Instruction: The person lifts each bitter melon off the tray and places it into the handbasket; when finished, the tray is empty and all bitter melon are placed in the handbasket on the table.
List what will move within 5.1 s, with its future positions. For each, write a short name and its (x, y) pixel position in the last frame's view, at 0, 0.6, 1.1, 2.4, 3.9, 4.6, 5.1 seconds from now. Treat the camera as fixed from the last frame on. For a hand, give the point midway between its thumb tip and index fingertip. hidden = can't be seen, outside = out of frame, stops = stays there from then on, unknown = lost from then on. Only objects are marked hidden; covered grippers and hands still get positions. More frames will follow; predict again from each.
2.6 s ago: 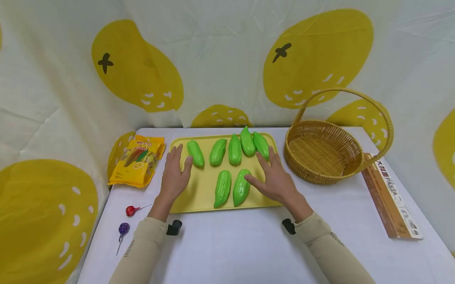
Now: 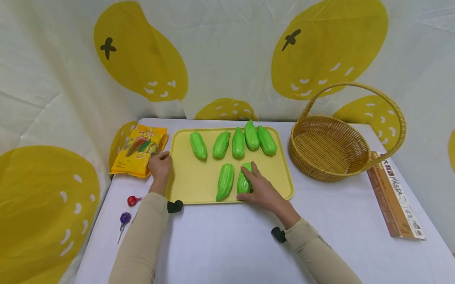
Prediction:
green bitter melon: (245, 180) (247, 178) (270, 153) (328, 136) (331, 149) (332, 148) (334, 147)
right hand: (244, 182) (246, 181) (270, 157) (329, 135) (334, 144) (336, 143) (318, 140)

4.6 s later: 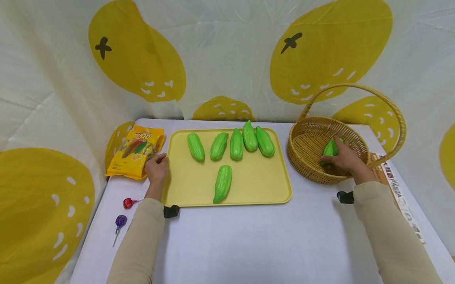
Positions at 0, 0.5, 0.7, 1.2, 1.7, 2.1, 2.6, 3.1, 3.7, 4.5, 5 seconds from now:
green bitter melon: (223, 184) (223, 184) (223, 184) (223, 184) (223, 184) (222, 183) (221, 183) (221, 182) (224, 181) (258, 153) (280, 147)
right hand: (335, 145) (317, 142) (298, 150) (251, 177) (226, 186) unknown

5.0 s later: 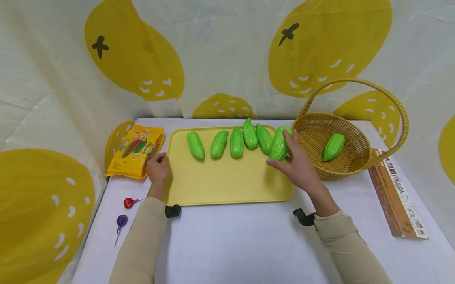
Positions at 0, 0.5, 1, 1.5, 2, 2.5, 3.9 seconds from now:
green bitter melon: (280, 144) (308, 138) (315, 137) stops
right hand: (282, 145) (313, 135) (320, 133) (321, 136) (321, 134) (317, 136) (321, 138)

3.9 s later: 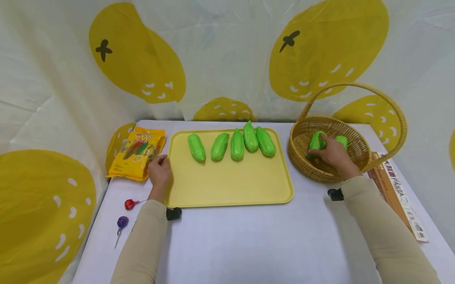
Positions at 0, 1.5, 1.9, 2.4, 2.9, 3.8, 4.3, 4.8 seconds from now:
right hand: (321, 141) (292, 139) (279, 141) (269, 140) (270, 140) (269, 142) (270, 141) (273, 140)

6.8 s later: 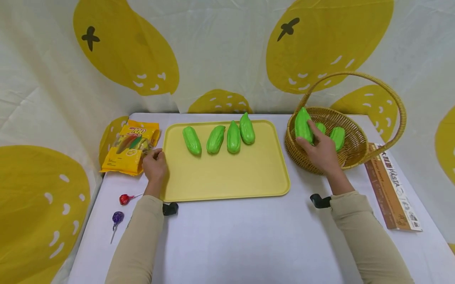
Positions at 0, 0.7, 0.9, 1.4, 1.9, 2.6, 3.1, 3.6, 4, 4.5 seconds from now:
green bitter melon: (304, 127) (301, 128) (301, 129) (308, 133) (310, 134) stops
right hand: (310, 127) (306, 125) (307, 126) (314, 129) (315, 131) (315, 131) (314, 126) (304, 120) (289, 119) (270, 128)

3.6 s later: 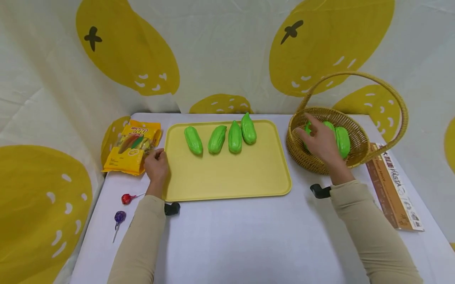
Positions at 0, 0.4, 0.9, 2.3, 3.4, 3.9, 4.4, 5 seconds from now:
green bitter melon: (248, 129) (248, 129) (248, 129) (248, 129) (250, 121) (260, 115) (293, 119) (320, 128)
right hand: (306, 120) (291, 118) (272, 127) (252, 127) (256, 122) (267, 117) (301, 119) (329, 128)

